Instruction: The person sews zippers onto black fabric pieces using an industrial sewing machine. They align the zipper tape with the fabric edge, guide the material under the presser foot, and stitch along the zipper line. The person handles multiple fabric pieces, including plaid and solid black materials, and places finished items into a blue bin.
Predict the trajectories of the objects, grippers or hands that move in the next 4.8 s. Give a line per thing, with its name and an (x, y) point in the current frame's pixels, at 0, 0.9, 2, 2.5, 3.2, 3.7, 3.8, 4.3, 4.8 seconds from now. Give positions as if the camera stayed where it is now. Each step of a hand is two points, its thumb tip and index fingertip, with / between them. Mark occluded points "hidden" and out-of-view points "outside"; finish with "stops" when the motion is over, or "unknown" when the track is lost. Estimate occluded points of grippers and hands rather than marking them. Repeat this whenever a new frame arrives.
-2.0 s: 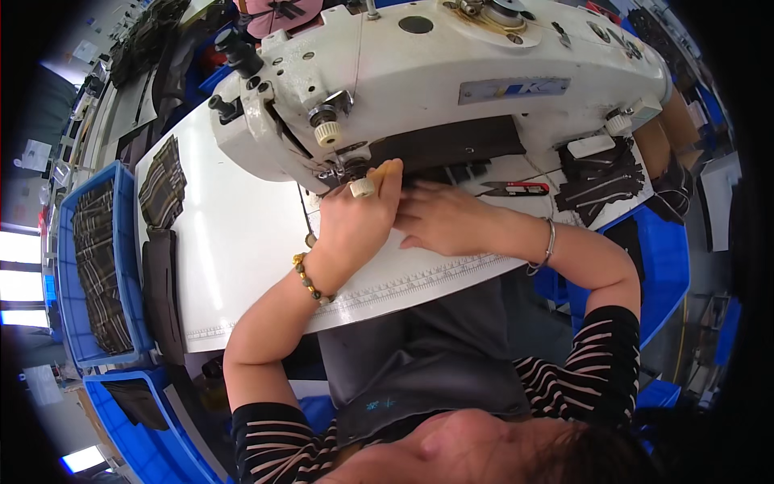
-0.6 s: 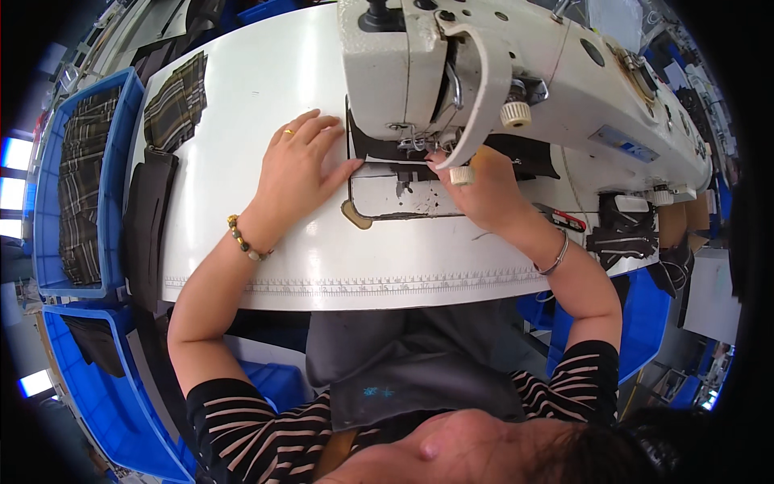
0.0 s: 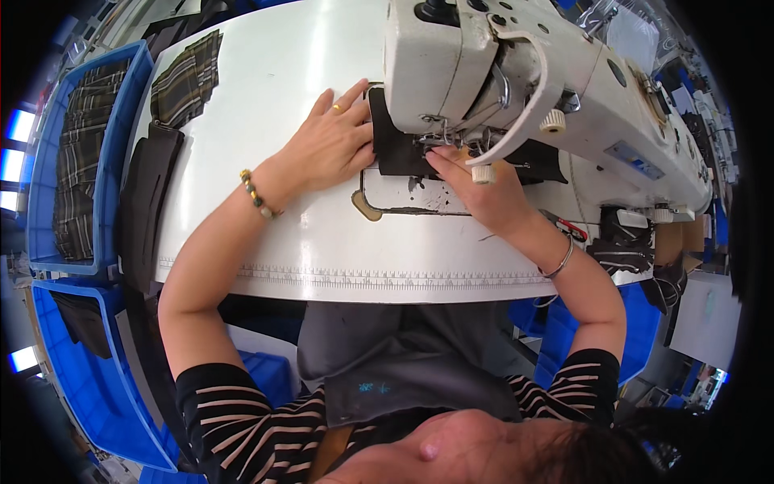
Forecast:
black fabric panel with zipper: (457, 155) (442, 144) (441, 150) (441, 150) (438, 151) (442, 158) (442, 159) (448, 158) (461, 161)
left hand: (368, 148)/(371, 136) (368, 124)/(353, 130) (343, 105)/(355, 91) (401, 189)/(406, 165) (396, 173)/(400, 152) (407, 187)/(410, 164) (401, 185)/(404, 164) (397, 180)/(409, 159) (397, 179)/(416, 159)
right hand: (442, 172)/(431, 155) (459, 176)/(435, 158) (437, 186)/(430, 163) (438, 183)/(431, 162) (461, 168)/(443, 149) (455, 187)/(452, 165) (477, 198)/(475, 174) (726, 176)/(726, 176) (718, 194)/(717, 188)

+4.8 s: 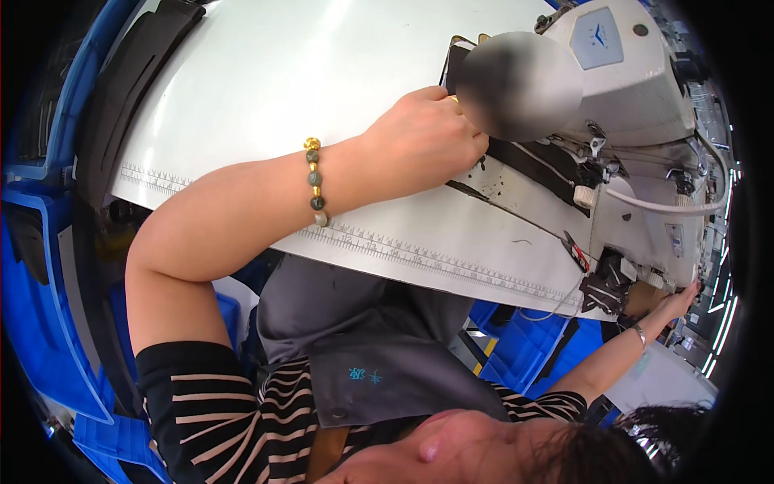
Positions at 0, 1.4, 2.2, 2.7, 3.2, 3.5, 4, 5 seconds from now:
black fabric panel with zipper: (522, 157) (513, 148) (537, 157) (537, 156) (537, 153) (537, 152) (538, 151) (511, 203)
left hand: (448, 146)/(475, 134) (462, 149)/(475, 133) (451, 145)/(465, 132) (453, 148)/(467, 130) (450, 141)/(460, 129) (451, 141)/(463, 127) (453, 141)/(464, 124) (398, 266)/(429, 249)
right hand: (694, 284)/(695, 278) (670, 295)/(670, 288) (485, 180)/(482, 159) (486, 178)/(482, 156) (489, 173)/(489, 147) (489, 171)/(487, 146) (496, 166)/(494, 144) (444, 299)/(467, 252)

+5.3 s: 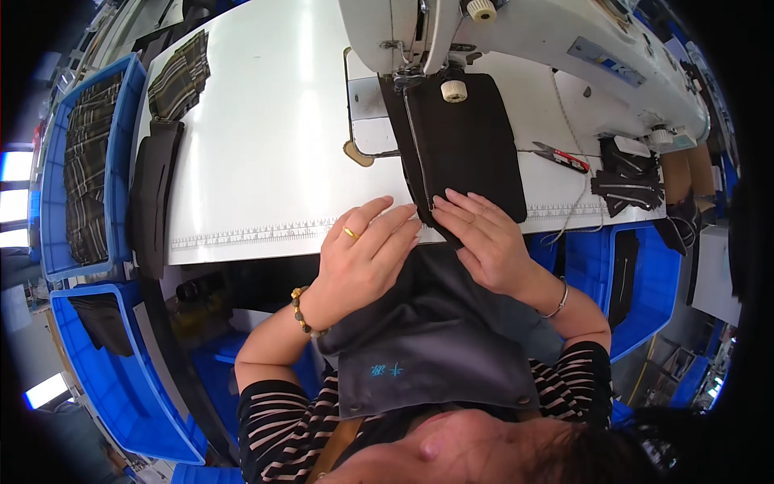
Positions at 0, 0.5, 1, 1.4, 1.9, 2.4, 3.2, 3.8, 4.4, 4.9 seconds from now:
black fabric panel with zipper: (457, 151) (455, 150) (453, 149) (452, 149) (454, 154) (465, 156) (467, 158) (464, 158) (458, 159) (450, 166)
left hand: (406, 237)/(414, 220) (396, 230)/(412, 213) (408, 240)/(418, 223) (409, 236)/(416, 217) (416, 227)/(430, 210) (412, 228)/(427, 208) (412, 237)/(419, 220) (415, 238)/(419, 222) (412, 255)/(417, 235) (407, 256)/(409, 240)
right hand: (457, 248)/(439, 208) (459, 236)/(446, 220) (477, 226)/(464, 218) (471, 232)/(458, 225) (554, 167)/(542, 140) (529, 210)/(516, 216) (505, 243)/(488, 222) (473, 191)/(455, 157) (509, 167)/(503, 147) (431, 216)/(417, 159)

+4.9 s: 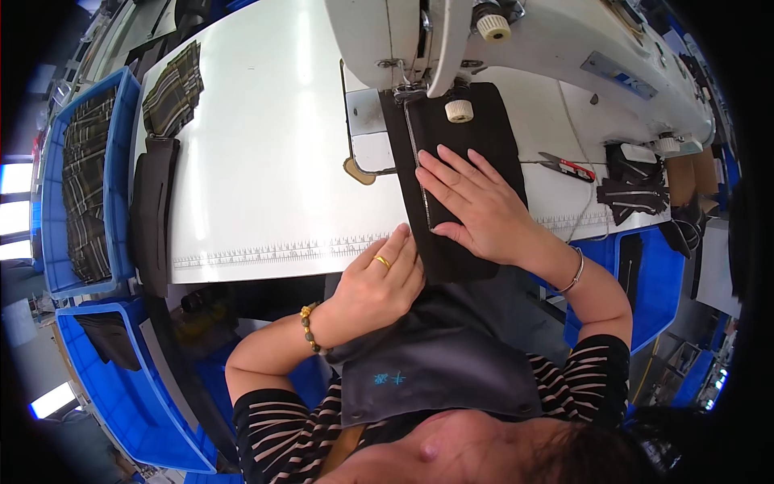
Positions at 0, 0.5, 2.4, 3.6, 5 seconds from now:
black fabric panel with zipper: (455, 179) (455, 179) (448, 153) (444, 135) (435, 123)
left hand: (411, 271)/(414, 255) (417, 234)/(410, 167) (407, 180)/(396, 117) (401, 186)/(402, 144) (407, 165)/(405, 133)
right hand: (435, 230)/(421, 172) (434, 232)/(417, 170) (425, 186)/(424, 125) (427, 188)/(420, 141) (437, 149)/(426, 126)

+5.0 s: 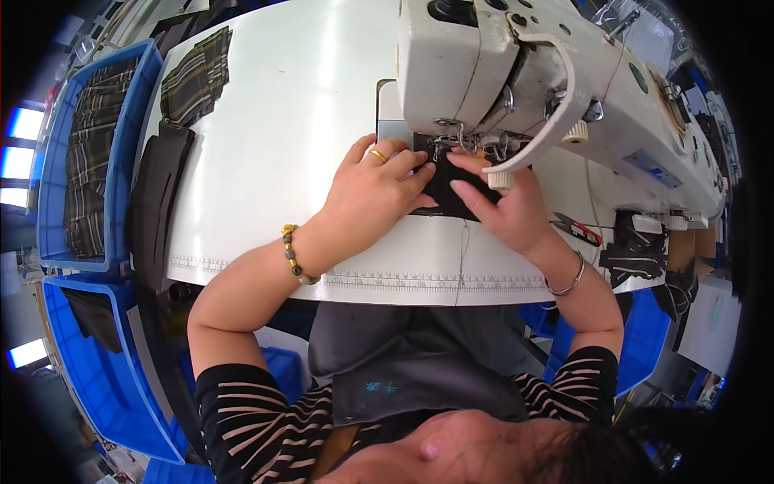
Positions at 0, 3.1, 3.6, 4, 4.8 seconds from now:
black fabric panel with zipper: (462, 167) (490, 197) (481, 205) stops
left hand: (426, 204)/(430, 171) (435, 223)/(429, 176) (423, 223)/(421, 162) (431, 219)/(426, 160) (442, 220)/(435, 164)

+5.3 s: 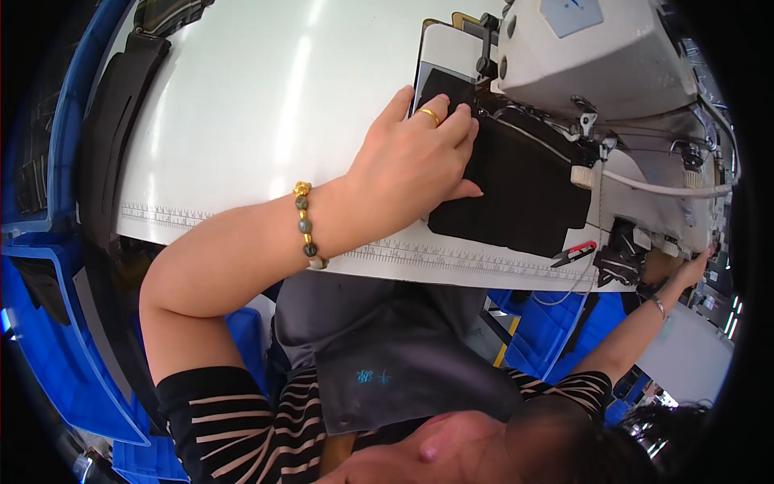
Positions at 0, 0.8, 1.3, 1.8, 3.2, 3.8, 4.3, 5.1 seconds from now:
left hand: (463, 189)/(468, 126) (461, 184)/(465, 121) (448, 183)/(454, 117) (444, 186)/(446, 121) (450, 182)/(459, 116) (450, 177)/(459, 111) (450, 181)/(459, 115) (443, 171)/(448, 111)
right hand: (707, 249)/(703, 244) (685, 240)/(687, 228) (676, 239)/(677, 231) (635, 233)/(639, 225) (471, 158)/(481, 122) (522, 127)/(528, 121) (552, 120)/(544, 107) (695, 250)/(697, 246)

